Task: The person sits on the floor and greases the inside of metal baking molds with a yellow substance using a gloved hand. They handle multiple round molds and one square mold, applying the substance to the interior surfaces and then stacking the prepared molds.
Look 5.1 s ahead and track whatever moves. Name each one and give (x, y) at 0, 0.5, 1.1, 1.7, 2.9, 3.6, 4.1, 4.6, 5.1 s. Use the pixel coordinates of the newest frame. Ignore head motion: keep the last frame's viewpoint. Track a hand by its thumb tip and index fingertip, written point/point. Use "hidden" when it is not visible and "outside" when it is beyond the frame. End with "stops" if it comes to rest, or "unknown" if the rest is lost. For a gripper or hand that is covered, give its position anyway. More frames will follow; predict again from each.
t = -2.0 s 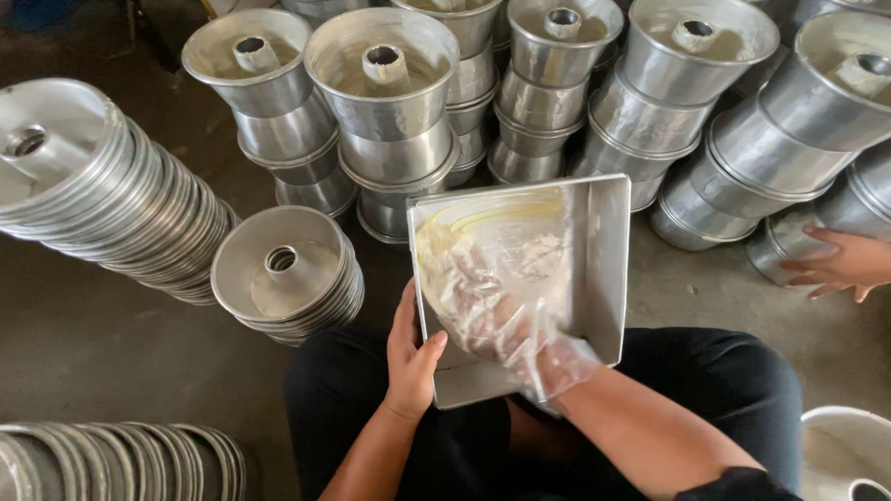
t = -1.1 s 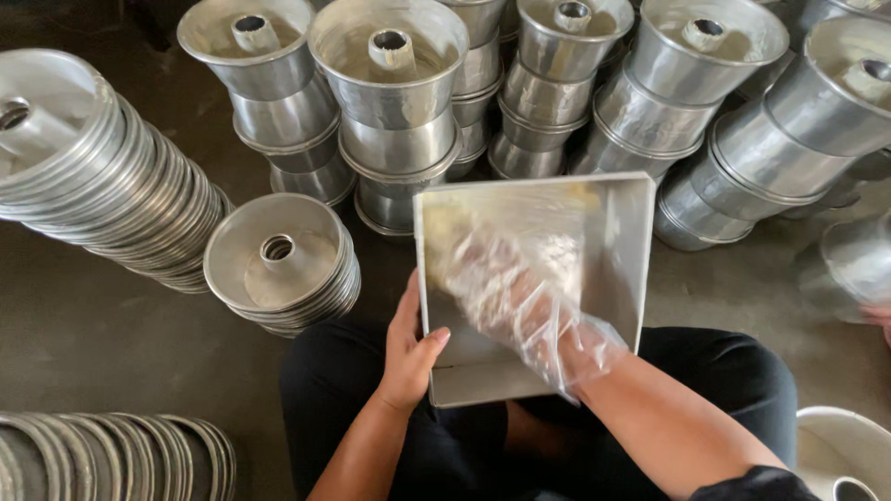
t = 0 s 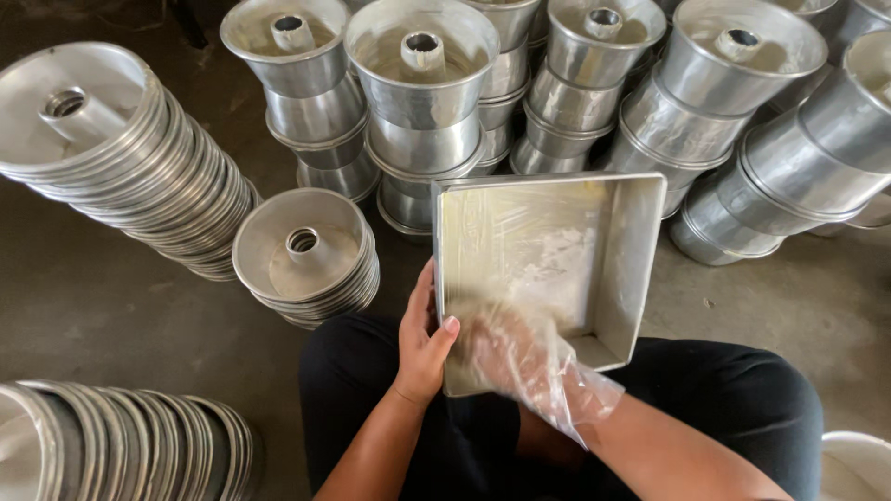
square metal baking pan: (543, 278) (527, 272) (499, 262) (471, 234) (400, 213) (444, 229) (499, 261) (535, 282) (535, 277)
left hand: (458, 322)/(437, 264) (451, 323)/(418, 267) (453, 330)/(407, 267) (423, 314)/(374, 267) (367, 310)/(328, 264) (395, 318)/(353, 263) (435, 329)/(397, 268) (449, 329)/(431, 265) (420, 321)/(427, 263)
right hand: (465, 322)/(447, 298) (514, 243)/(505, 215) (529, 212)/(524, 187) (461, 333)/(455, 319) (594, 237)/(595, 225) (631, 224)/(635, 200) (539, 257)/(537, 230) (550, 256)/(528, 234) (458, 325)/(444, 286)

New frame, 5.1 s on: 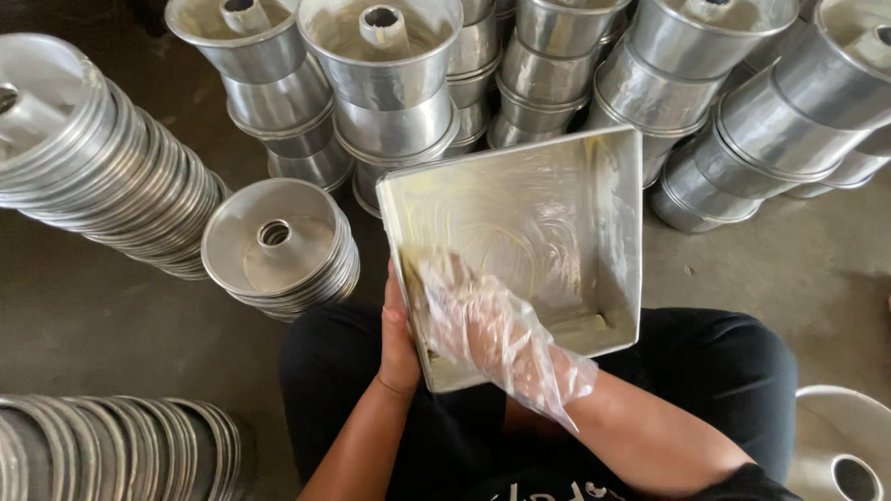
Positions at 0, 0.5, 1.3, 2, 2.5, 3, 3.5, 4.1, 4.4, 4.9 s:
square metal baking pan: (511, 256) (521, 257) (463, 213) (468, 225) (474, 225) (472, 229) (471, 238) (482, 240) (489, 261) (489, 255)
left hand: (395, 308)/(402, 249) (408, 288)/(409, 249) (379, 284)/(371, 246) (384, 294)/(371, 247) (381, 295)/(374, 243) (389, 296)/(370, 244) (410, 301)/(365, 252) (417, 297)/(378, 249) (422, 308)/(384, 254) (401, 293)/(376, 249)
right hand: (438, 310)/(421, 271) (458, 306)/(430, 269) (436, 345)/(413, 313) (433, 327)/(427, 315) (439, 325)/(429, 313) (454, 338)/(447, 326) (515, 290)/(510, 270) (542, 274)/(538, 247) (570, 240)/(566, 212) (565, 213)/(563, 179)

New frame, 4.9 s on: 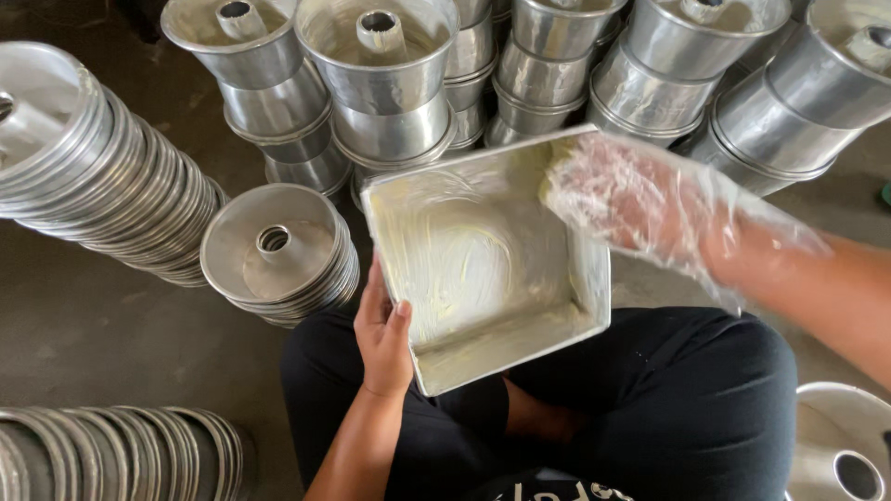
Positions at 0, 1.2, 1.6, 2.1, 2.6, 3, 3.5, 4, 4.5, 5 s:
square metal baking pan: (487, 257) (359, 210) (403, 224) (414, 232) (439, 248) (427, 235) (448, 248) (461, 249) (439, 222) (452, 233)
left hand: (401, 297)/(374, 254) (322, 307)/(270, 271) (370, 315)/(305, 269) (389, 319)/(333, 274) (401, 323)/(349, 272) (394, 322)/(340, 270) (407, 321)/(362, 267) (400, 298)/(358, 249) (394, 295)/(345, 247) (405, 293)/(360, 245)
right hand: (562, 214)/(559, 180) (551, 257)/(523, 228) (547, 194)/(526, 163) (465, 268)/(456, 239) (468, 251)/(460, 224) (447, 313)/(432, 292) (517, 195)/(498, 156) (561, 186)/(546, 167) (485, 311)/(475, 297) (519, 288)/(515, 261)

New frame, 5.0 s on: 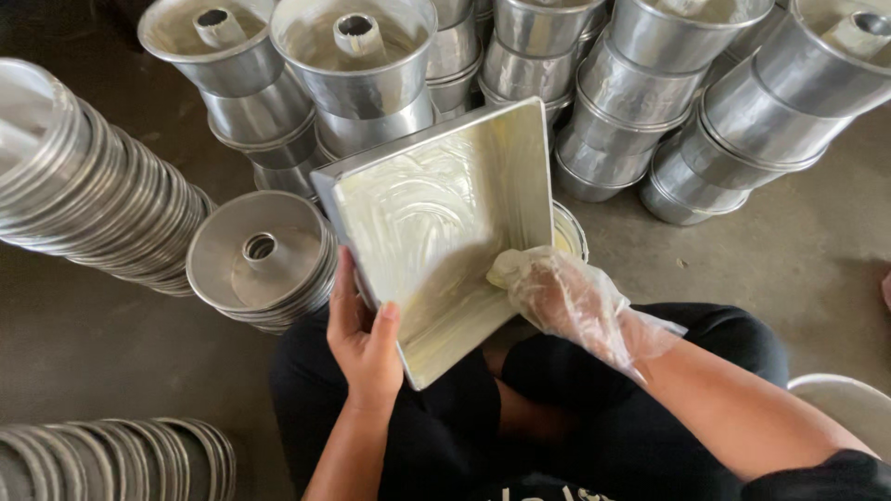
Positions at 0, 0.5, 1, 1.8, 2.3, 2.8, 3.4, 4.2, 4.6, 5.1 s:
square metal baking pan: (437, 237) (488, 271) (522, 241) (423, 260) outside outside outside outside hidden hidden
left hand: (391, 299)/(344, 251) (419, 305)/(385, 251) (486, 335)/(460, 280) (372, 348)/(306, 297) outside outside outside outside (302, 376)/(228, 339) (279, 258)/(255, 243)
right hand: (508, 289)/(504, 261) (555, 188)/(536, 174) (538, 273)/(527, 249) (438, 286)/(408, 246) (147, 468)/(74, 392) outside outside (252, 386)/(213, 352) (459, 267)/(444, 225) (509, 235)/(499, 197)

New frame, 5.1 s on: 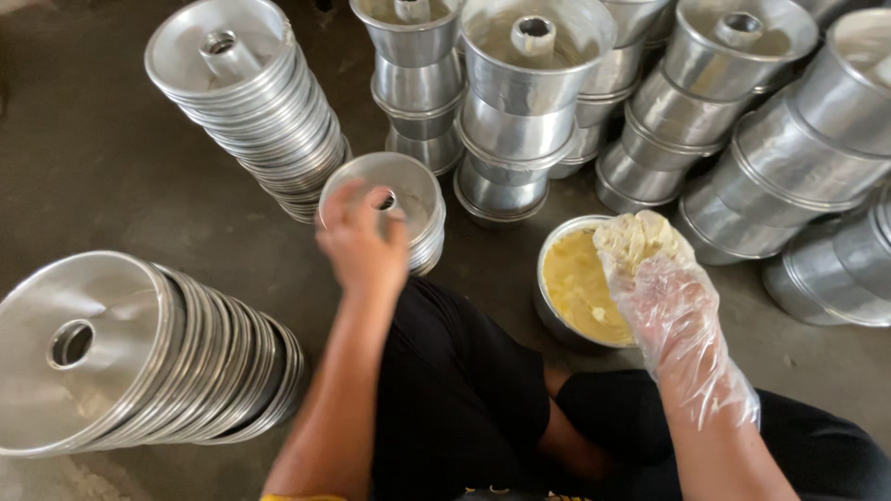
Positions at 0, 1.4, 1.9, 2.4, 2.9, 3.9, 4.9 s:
round metal tube mold: (381, 202) (428, 195) (507, 236) (525, 245) (513, 272) (513, 272) (533, 263)
left hand: (398, 220)/(384, 201) (365, 222)/(375, 199) (451, 246)/(441, 210) (507, 288)/(497, 245) (456, 250)/(488, 253) (454, 248)/(485, 242) (477, 246)/(519, 255)
right hand: (616, 268)/(618, 228) (602, 287)/(601, 274) (633, 248)/(633, 240) (541, 236)/(527, 227) (524, 264)/(515, 239) (535, 328)/(512, 293) (522, 274)/(519, 246)

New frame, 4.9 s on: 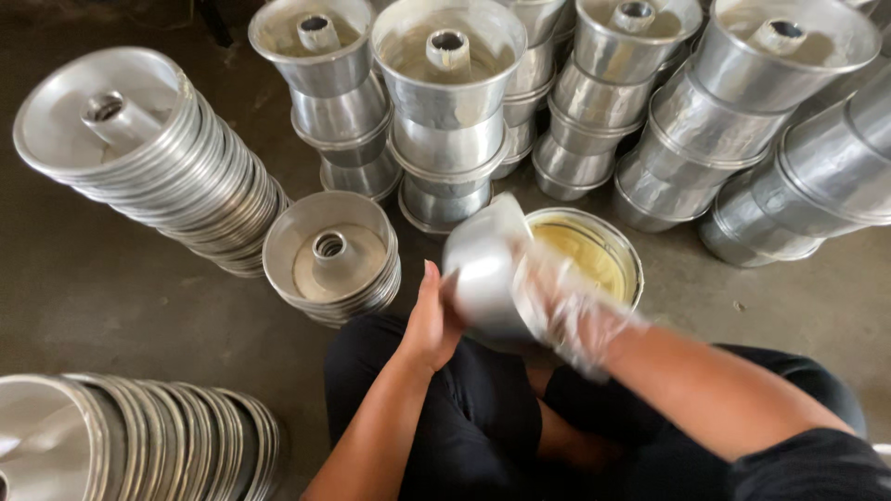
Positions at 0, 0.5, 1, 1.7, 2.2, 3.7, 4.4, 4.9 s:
round metal tube mold: (493, 271) (502, 278) (506, 294) (494, 286) (490, 310) (544, 304) (522, 310) (524, 319)
left hand: (434, 267)/(477, 266) (479, 308)/(493, 288) (473, 309)/(503, 300) (436, 291)/(472, 283) (406, 287)/(454, 273) (523, 354)/(527, 316) (500, 295)/(522, 296) (491, 302)/(520, 310)
right hand: (485, 287)/(475, 259) (504, 292)/(495, 264) (508, 315)/(499, 281) (501, 363)/(482, 327) (515, 333)/(508, 299) (517, 306)/(513, 278) (507, 336)/(503, 305) (500, 343)/(497, 314)

